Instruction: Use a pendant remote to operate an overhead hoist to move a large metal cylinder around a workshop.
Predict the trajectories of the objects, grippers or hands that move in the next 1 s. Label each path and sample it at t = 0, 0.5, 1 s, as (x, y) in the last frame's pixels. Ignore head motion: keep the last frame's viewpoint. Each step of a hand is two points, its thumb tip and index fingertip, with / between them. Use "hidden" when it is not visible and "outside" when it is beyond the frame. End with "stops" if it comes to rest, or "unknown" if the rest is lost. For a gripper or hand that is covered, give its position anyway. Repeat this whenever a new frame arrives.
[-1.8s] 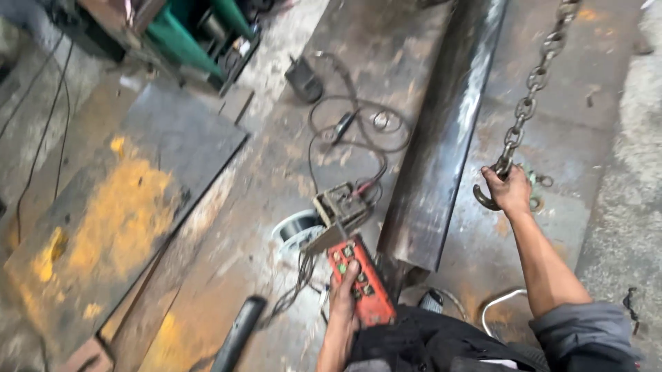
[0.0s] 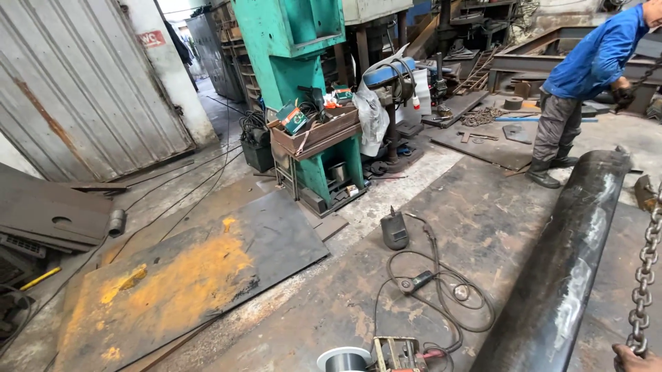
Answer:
steel hoist hook on chain: (635, 353) (626, 367) outside
right hand: (608, 341)/(625, 356) (587, 354)/(599, 364) outside

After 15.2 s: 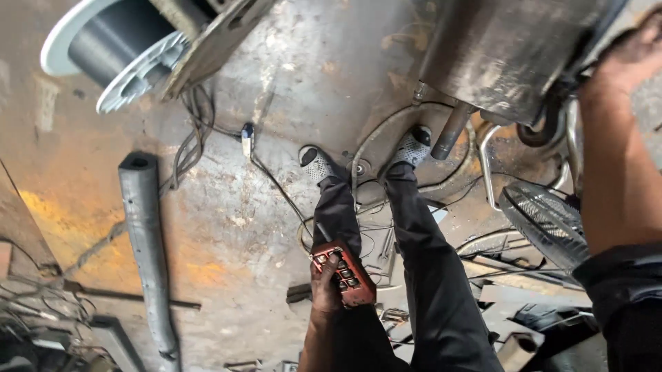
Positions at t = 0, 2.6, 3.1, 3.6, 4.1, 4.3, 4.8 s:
red pendant remote: (343, 275) (215, 371) outside outside hidden hidden hidden
large metal cylinder: (512, 52) (452, 155) (432, 188) hidden hidden hidden hidden
left hand: (336, 260)/(337, 251) (201, 353)/(211, 341) outside outside unknown

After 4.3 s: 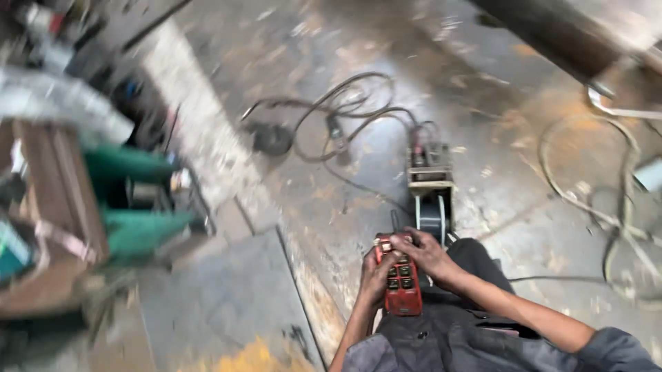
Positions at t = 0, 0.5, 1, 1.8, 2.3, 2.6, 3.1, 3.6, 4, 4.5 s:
red pendant remote: (399, 275) (430, 334) outside (350, 317) (350, 308) (352, 309) (357, 346) outside outside outside
large metal cylinder: (574, 33) (523, 8) outside outside outside outside outside outside outside outside
left hand: (397, 254)/(400, 243) (417, 328)/(437, 295) outside/(424, 363) (361, 315)/(371, 311) (359, 308)/(370, 307) (365, 302)/(374, 304) (367, 341)/(377, 340) outside outside outside
right hand: (395, 241)/(395, 235) (452, 306)/(442, 299) (445, 370)/(434, 353) (388, 312)/(384, 299) (389, 307)/(381, 292) (388, 321)/(380, 304) outside/(381, 354) outside outside outside

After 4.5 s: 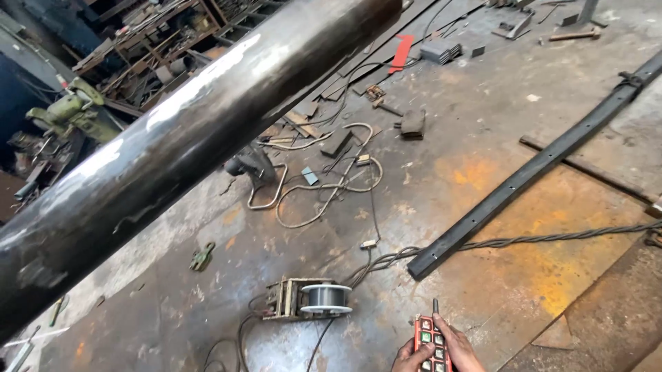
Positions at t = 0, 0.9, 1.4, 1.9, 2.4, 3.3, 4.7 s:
red pendant remote: (431, 349) (431, 343) (456, 366) (474, 359) (478, 340) hidden (515, 210)
large metal cylinder: (181, 145) (187, 133) (202, 143) (199, 141) (214, 129) hidden (351, 18)
left hand: (430, 346)/(434, 333) (428, 343)/(434, 333) (456, 363)/(457, 349) (474, 351)/(474, 336) (480, 329)/(481, 322) unknown
right hand: (437, 318)/(429, 323) (446, 317)/(442, 322) (465, 331)/(456, 335) (482, 323)/(471, 327) (488, 306)/(474, 312) (481, 250)/(465, 251) (530, 193)/(513, 205)

